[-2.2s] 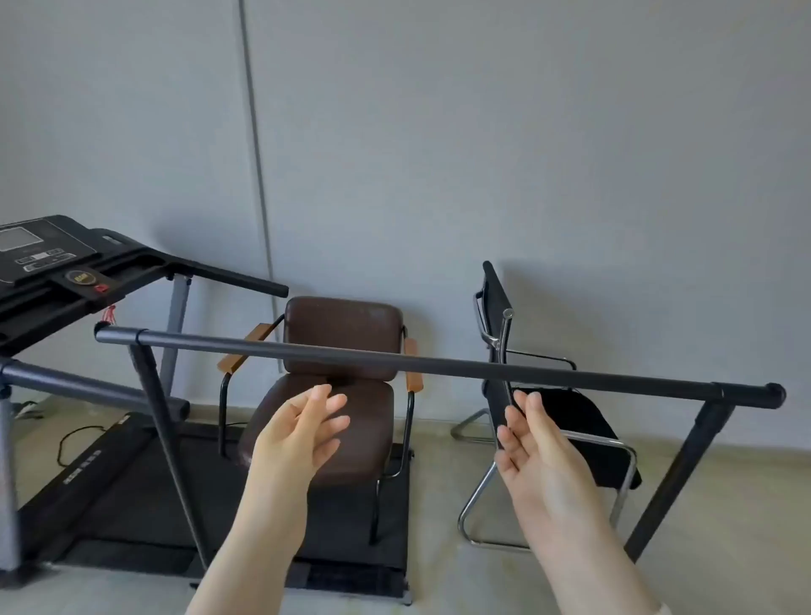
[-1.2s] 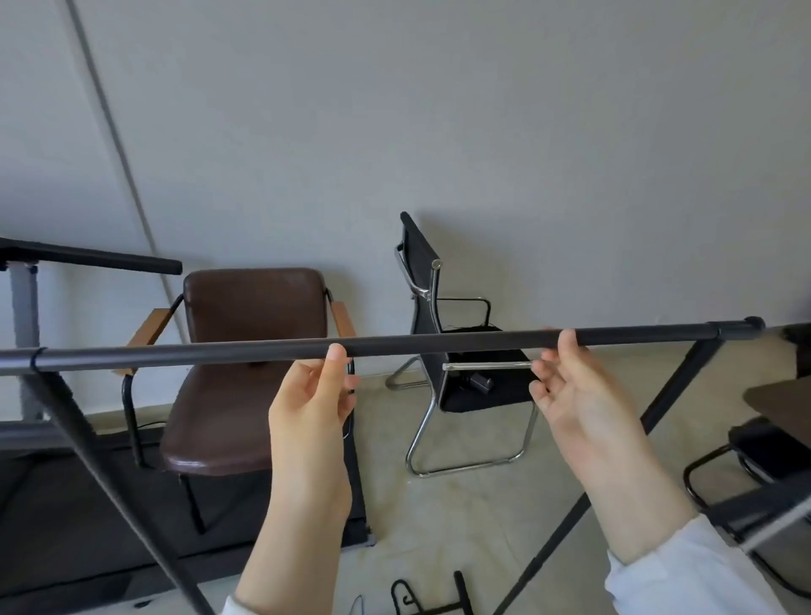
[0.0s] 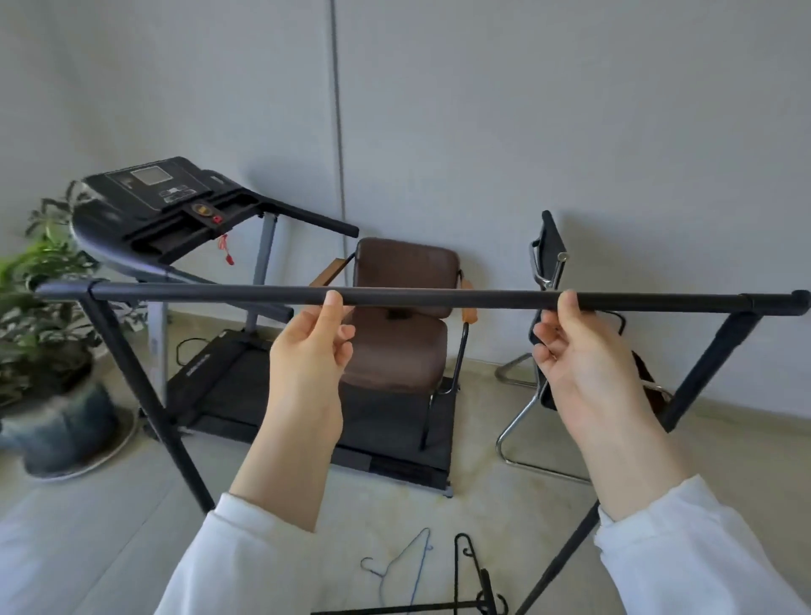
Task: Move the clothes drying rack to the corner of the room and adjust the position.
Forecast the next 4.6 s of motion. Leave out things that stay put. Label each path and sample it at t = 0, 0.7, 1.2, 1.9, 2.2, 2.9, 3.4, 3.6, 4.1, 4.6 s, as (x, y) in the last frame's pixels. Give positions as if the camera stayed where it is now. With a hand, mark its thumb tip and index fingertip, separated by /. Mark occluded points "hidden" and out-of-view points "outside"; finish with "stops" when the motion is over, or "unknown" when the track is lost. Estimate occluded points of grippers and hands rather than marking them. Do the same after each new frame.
black clothes drying rack: (424, 298) outside hidden hidden hidden hidden hidden hidden hidden hidden
left hand: (333, 290)/(354, 299) outside unknown
right hand: (562, 292)/(552, 302) (59, 338)/(36, 366) unknown

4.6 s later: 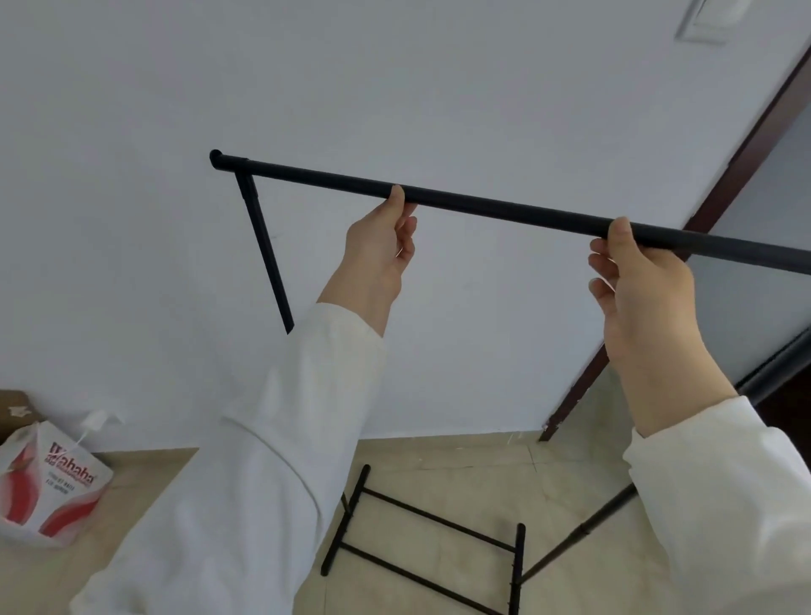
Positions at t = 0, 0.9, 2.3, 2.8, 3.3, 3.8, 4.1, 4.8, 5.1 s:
black clothes drying rack: (501, 211) (433, 179) (475, 199) (469, 201) (453, 201) (456, 181) (453, 176) (478, 172) (479, 180)
left hand: (405, 189)/(412, 201) (360, 164)/(368, 170) (466, 185)/(469, 179) (608, 222)/(602, 211) (666, 235)/(657, 230) (629, 185)/(621, 183) (618, 163)/(607, 162) (625, 154)/(614, 153) (636, 162)/(627, 167)
right hand: (621, 219)/(611, 228) (542, 187)/(532, 193) (674, 342)/(663, 342) (663, 364)/(675, 348) (640, 387)/(655, 378) (621, 335)/(627, 328) (613, 303)/(614, 298) (615, 280)/(616, 278) (616, 285)/(617, 285)

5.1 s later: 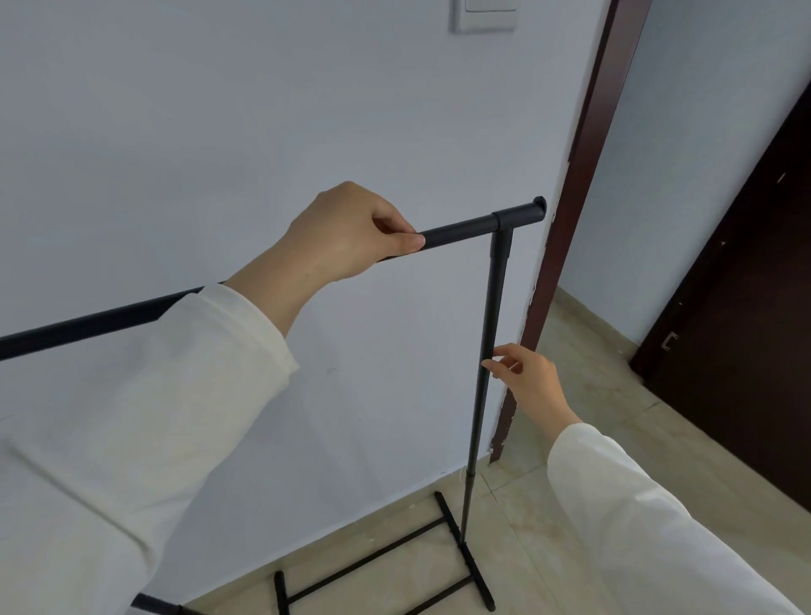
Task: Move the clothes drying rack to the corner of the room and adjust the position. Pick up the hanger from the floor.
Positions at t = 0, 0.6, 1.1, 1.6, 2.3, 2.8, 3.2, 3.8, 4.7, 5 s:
black clothes drying rack: (247, 285) (311, 272) (389, 405) stops
left hand: (429, 237)/(423, 241) (450, 225)/(435, 202) outside unknown
right hand: (484, 358)/(487, 351) (554, 362)/(555, 352) outside unknown

